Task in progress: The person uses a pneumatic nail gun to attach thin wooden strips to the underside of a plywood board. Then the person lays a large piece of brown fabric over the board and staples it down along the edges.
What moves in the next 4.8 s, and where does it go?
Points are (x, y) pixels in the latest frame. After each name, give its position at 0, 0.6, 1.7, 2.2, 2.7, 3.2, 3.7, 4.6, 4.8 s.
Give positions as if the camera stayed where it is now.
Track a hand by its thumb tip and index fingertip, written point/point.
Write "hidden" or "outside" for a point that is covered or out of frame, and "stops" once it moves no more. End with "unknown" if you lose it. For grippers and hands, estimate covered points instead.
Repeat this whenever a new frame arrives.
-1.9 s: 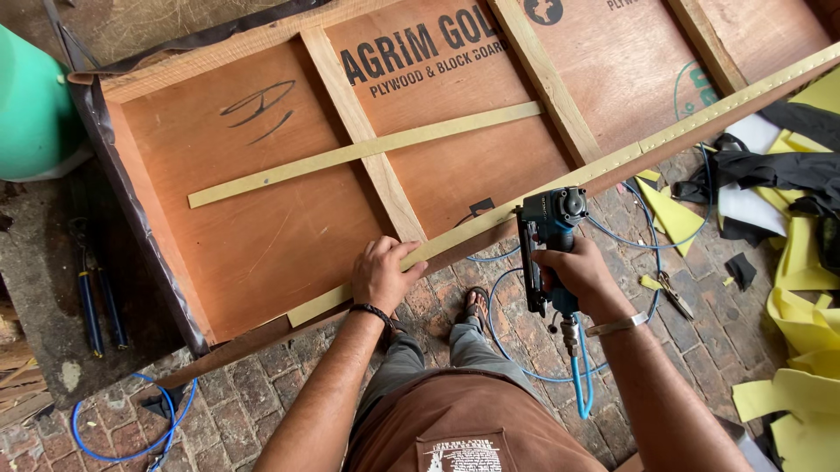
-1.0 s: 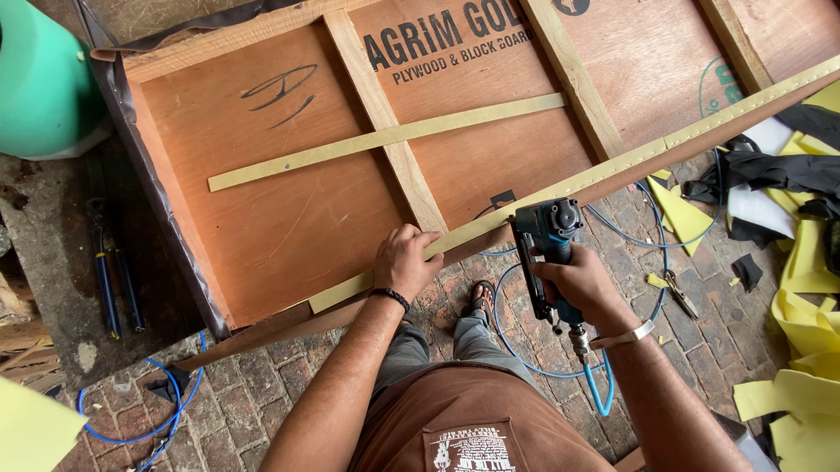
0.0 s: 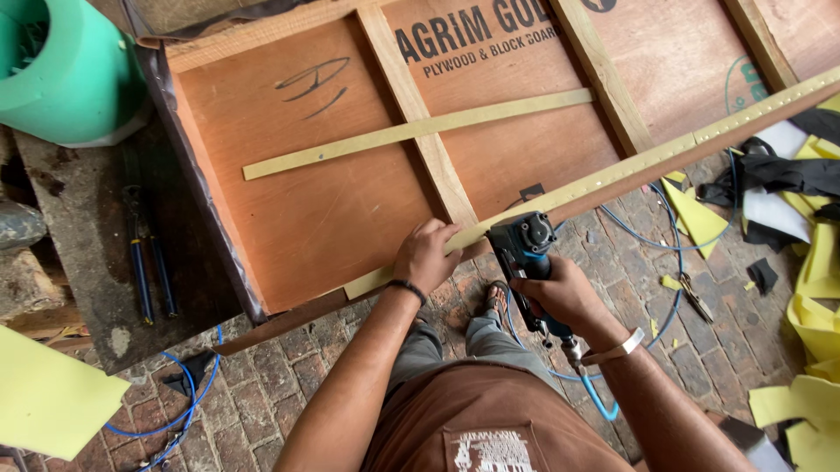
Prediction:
blue pneumatic staple gun: (528, 262) (491, 272) (430, 311) (398, 324) (385, 331) (387, 324) (445, 269) (427, 267) (429, 270)
thin wooden strip: (517, 214) (492, 222) (486, 227) (488, 226) (496, 217) stops
thin wooden strip: (419, 128) (419, 128) (419, 128) (419, 128) (419, 128) (419, 128) (419, 128) (255, 206) (268, 215)
left hand: (458, 252)/(458, 229) (394, 274)/(390, 257) (359, 298)/(362, 276) (348, 287)/(351, 279) (338, 269)/(354, 260) (331, 268)/(346, 258) (346, 225)/(344, 208) (376, 176)/(375, 143) (458, 187)/(460, 156)
right hand: (516, 284)/(520, 283) (481, 294)/(488, 299) (417, 336)/(419, 327) (386, 348)/(393, 341) (374, 359)/(389, 362) (378, 351)/(392, 356) (432, 300)/(446, 286) (442, 300)/(441, 277) (444, 301)/(444, 281)

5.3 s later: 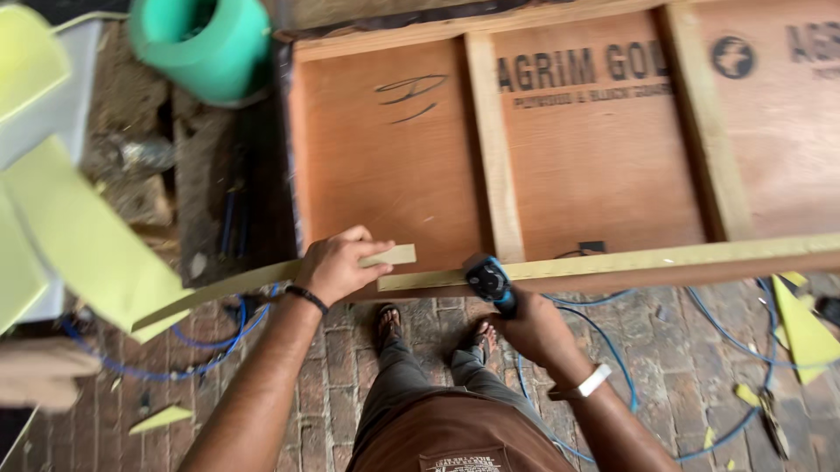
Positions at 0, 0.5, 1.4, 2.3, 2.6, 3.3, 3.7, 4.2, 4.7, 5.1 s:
blue pneumatic staple gun: (491, 285) (495, 290) (415, 323) (389, 324) (378, 324) (379, 315) (398, 311) (373, 310) (377, 303) (380, 301)
thin wooden strip: (276, 273) (236, 315) (250, 311) (250, 310) (252, 306) (246, 309) (240, 318) (219, 318) stops
left hand: (389, 269)/(391, 245) (362, 303)/(360, 282) (384, 292)/(390, 279) (351, 305)/(351, 281) (351, 302)/(351, 281) (334, 302)/(329, 290) (329, 294)/(323, 298) stops
right hand: (491, 318)/(505, 300) (476, 314)/(494, 306) (402, 343)/(412, 358) (374, 347)/(381, 351) (366, 350)/(378, 354) (366, 349)/(384, 354) (399, 344)/(414, 331) (382, 327)/(381, 305) (388, 314)/(390, 301) (393, 316)/(396, 302)

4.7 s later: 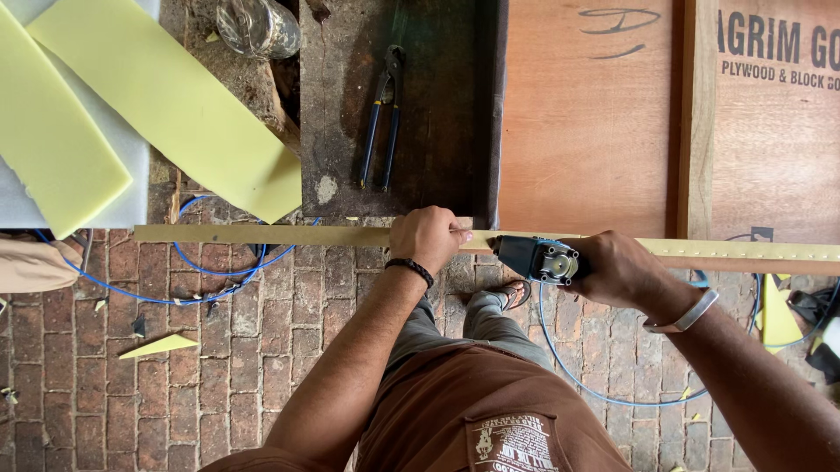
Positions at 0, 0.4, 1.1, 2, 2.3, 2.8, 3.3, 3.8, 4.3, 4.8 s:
blue pneumatic staple gun: (541, 260) (539, 257) (561, 242) (558, 239) (582, 256) (616, 303) (645, 368) (678, 380) (749, 412) outside
thin wooden strip: (354, 236) (352, 234) (390, 249) (216, 128) (264, 214) (282, 272) (351, 263) hidden hidden hidden
large brown leather-like fabric: (715, 264) (715, 264) (715, 264) (715, 264) (715, 264) (715, 264) (725, 263) outside outside outside
left hand: (468, 235)/(457, 235) (467, 236)/(456, 236) (513, 234)/(498, 236) (413, 119)/(403, 128) (405, 223)/(398, 229) (432, 276)/(422, 234) (509, 316)/(496, 301) (556, 79)/(559, 62) (685, 314)/(738, 304) outside
right hand: (559, 275)/(558, 261) (559, 278)/(560, 262) (566, 278)/(577, 273) (553, 275)/(571, 269) (560, 284)/(570, 281) (586, 326)/(592, 337) (613, 379)/(619, 387) (651, 391)/(651, 396) (720, 418)/(719, 422) outside

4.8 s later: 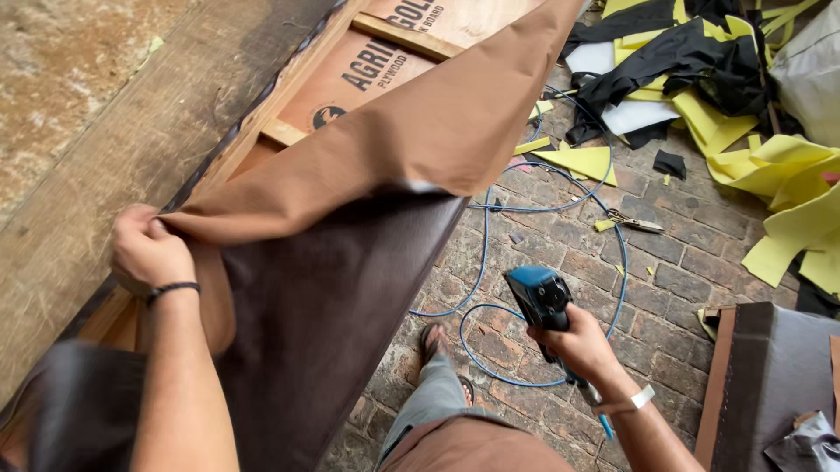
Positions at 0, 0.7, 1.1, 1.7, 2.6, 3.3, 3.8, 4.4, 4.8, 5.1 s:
blue pneumatic staple gun: (542, 303) (607, 42) outside outside outside outside outside stops
large brown leather-like fabric: (341, 249) (487, 87) (442, 40) (432, 46) outside outside outside outside outside outside
left hand: (166, 223)/(160, 205) (484, 111)/(488, 112) (441, 44)/(425, 45) (430, 123)/(416, 143) outside outside outside outside outside outside
right hand: (530, 334)/(540, 327) (582, 127)/(599, 131) (611, 33)/(613, 24) outside outside outside outside outside outside outside

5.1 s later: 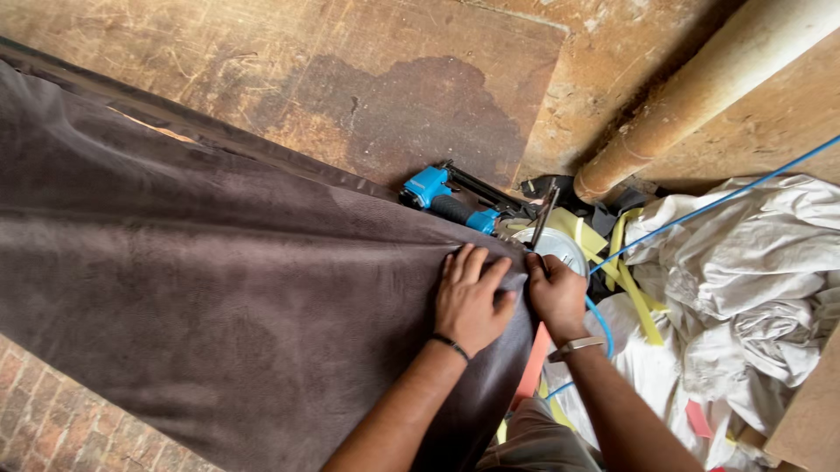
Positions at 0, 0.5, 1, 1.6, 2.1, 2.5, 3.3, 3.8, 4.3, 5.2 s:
blue pneumatic staple gun: (450, 197) (435, 207) (515, 200) (545, 230) (522, 195) (519, 175) (466, 159) (401, 228) (448, 243) outside
large brown leather-like fabric: (249, 288) (236, 306) (238, 312) (251, 314) (238, 264) (244, 236) (252, 265) (228, 298) (320, 292) (210, 160)
left hand: (510, 297)/(504, 263) (518, 299)/(504, 267) (520, 287)/(500, 263) (527, 284)/(508, 263) (423, 206)/(416, 207) (432, 198)/(428, 199) (432, 213)/(426, 205) (420, 318)/(386, 288) outside/(426, 458) outside
right hand: (529, 257)/(536, 270) (453, 228)/(465, 189) (522, 209)/(507, 195) (544, 236)/(535, 244) (535, 228)/(541, 236) (543, 228)/(535, 234) (492, 209)/(501, 213) (459, 237)/(461, 235) (485, 204)/(490, 200) (136, 435)/(147, 422)

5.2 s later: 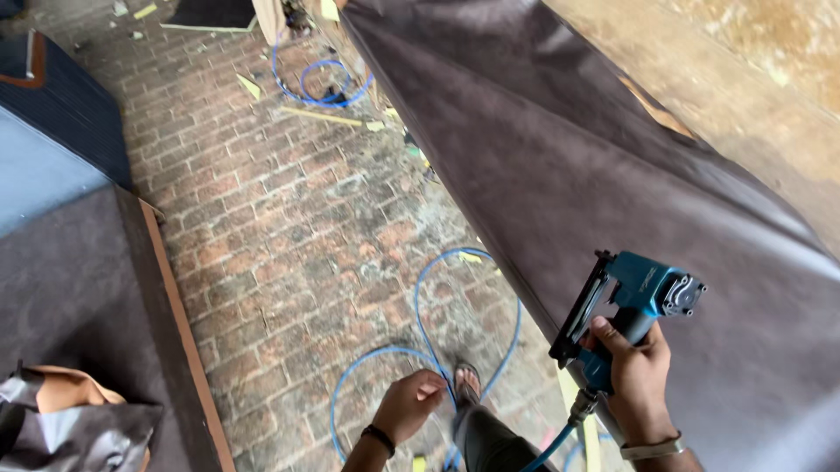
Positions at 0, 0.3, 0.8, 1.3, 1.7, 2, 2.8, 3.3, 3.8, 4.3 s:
blue pneumatic staple gun: (623, 315) (557, 220) (485, 52) (482, 2) outside (466, 23) (491, 7) outside outside outside
large brown leather-like fabric: (591, 197) (591, 197) (591, 197) (591, 197) (540, 109) (537, 135) (537, 100) (499, 116) (496, 121) (493, 130)
left hand: (442, 390)/(441, 383) (399, 303)/(401, 300) (339, 151)/(343, 152) outside outside outside outside outside outside outside
right hand: (597, 318)/(610, 315) (530, 225)/(541, 225) (459, 60)/(474, 61) (459, 4)/(469, 11) outside (452, 13)/(456, 25) outside/(484, 14) outside outside outside

